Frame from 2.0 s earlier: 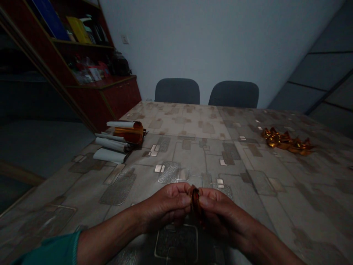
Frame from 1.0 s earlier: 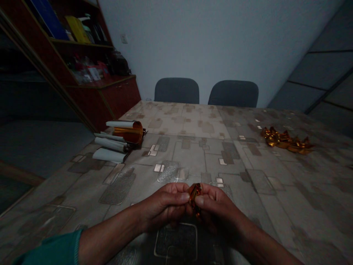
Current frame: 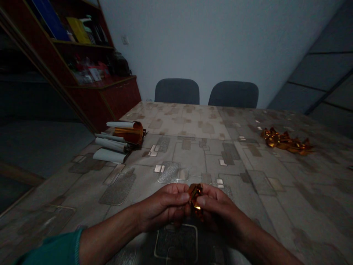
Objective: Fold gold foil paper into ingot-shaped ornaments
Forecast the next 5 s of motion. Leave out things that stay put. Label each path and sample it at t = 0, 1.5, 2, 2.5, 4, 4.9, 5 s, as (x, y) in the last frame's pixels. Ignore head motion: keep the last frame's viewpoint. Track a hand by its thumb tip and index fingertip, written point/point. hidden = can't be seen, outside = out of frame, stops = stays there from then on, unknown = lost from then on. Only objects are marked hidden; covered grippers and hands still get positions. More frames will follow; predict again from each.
left hand: (191, 197)/(196, 200) (192, 199)/(198, 203) (193, 200)/(198, 203) (191, 193)/(197, 202) (193, 192)/(196, 201) (192, 190)/(194, 195) (193, 193)/(194, 199)

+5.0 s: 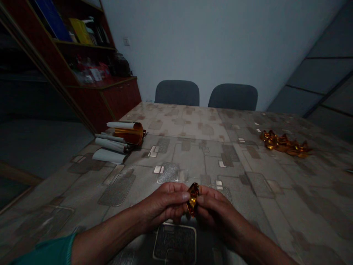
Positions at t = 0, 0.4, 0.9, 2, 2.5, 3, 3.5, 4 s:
right hand: (194, 198)/(192, 203) (192, 199)/(192, 205) (191, 196)/(192, 205) (198, 188)/(195, 199) (194, 195)/(190, 198) (194, 197)/(190, 202) (192, 196)/(189, 205) (196, 192)/(194, 207)

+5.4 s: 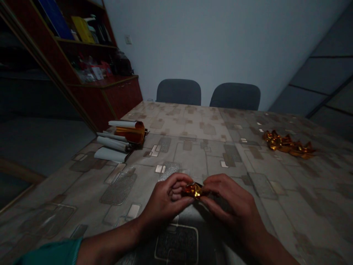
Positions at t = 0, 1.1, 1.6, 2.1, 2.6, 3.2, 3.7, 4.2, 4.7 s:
folded gold foil ingot: (195, 191) (195, 191) (196, 191) (195, 189) (189, 188) (190, 194) (190, 197) (195, 199) (200, 192)
left hand: (197, 200)/(192, 185) (192, 184)/(189, 179) (194, 189)/(195, 182) (192, 192)/(195, 184) (195, 194)/(197, 183) (196, 206)/(199, 185) (195, 209)/(197, 180) (196, 216)/(195, 175) (195, 193)/(193, 199)
right hand: (203, 197)/(200, 194) (207, 188)/(202, 188) (208, 186)/(206, 188) (207, 188)/(203, 184) (202, 198)/(196, 197) (198, 198)/(199, 207) (199, 203)/(199, 201) (196, 203)/(195, 199) (195, 197)/(201, 194)

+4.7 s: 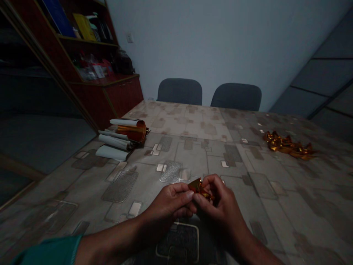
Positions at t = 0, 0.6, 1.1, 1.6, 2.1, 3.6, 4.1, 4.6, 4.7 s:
folded gold foil ingot: (201, 191) (199, 190) (198, 197) (198, 197) (197, 198) (195, 199) (197, 204) (193, 205) (194, 207)
left hand: (196, 192)/(194, 197) (196, 191)/(196, 195) (197, 197)/(198, 200) (196, 198)/(196, 200) (196, 200)/(198, 203) (195, 194)/(198, 203) (196, 199)/(202, 207) (193, 200)/(201, 208) (193, 200)/(199, 208)
right hand: (195, 195)/(202, 192) (195, 198)/(201, 193) (198, 198)/(199, 193) (198, 195)/(199, 191) (197, 200)/(200, 195) (195, 201)/(194, 194) (192, 204)/(197, 197) (202, 198)/(198, 207) (201, 200)/(198, 210)

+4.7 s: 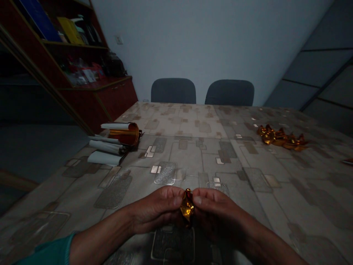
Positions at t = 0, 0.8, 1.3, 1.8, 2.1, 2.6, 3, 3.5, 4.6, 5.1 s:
folded gold foil ingot: (187, 207) (189, 211) (191, 203) (191, 204) (191, 210) (191, 207) (191, 208) (189, 188) (189, 197) (189, 199)
left hand: (185, 200)/(193, 208) (187, 202)/(189, 210) (186, 199)/(195, 205) (186, 199)/(193, 203) (186, 202)/(190, 209) (186, 202)/(189, 210) (185, 205)/(187, 210) (184, 193)/(186, 185) (181, 184)/(187, 194) (185, 193)/(195, 198)
right hand: (194, 199)/(192, 209) (191, 204)/(188, 213) (192, 196)/(192, 210) (193, 200)/(194, 207) (191, 200)/(191, 210) (188, 209)/(188, 208) (189, 212)/(185, 210) (188, 206)/(190, 187) (192, 203)/(191, 194) (196, 193)/(190, 185)

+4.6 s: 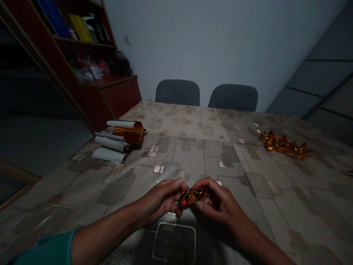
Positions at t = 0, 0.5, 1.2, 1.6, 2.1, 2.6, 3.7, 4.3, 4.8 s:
folded gold foil ingot: (192, 198) (193, 200) (190, 198) (190, 199) (191, 199) (190, 197) (191, 199) (189, 203) (187, 207)
left hand: (185, 184)/(190, 195) (189, 194)/(197, 200) (190, 192)/(199, 204) (189, 192)/(196, 198) stops
right hand: (195, 205)/(194, 195) (200, 195)/(193, 186) (202, 192)/(198, 193) (205, 188)/(198, 193) (198, 199)/(195, 185) (196, 201)/(201, 195) (193, 208)/(197, 191) (191, 213)/(197, 197) (194, 207)/(196, 201)

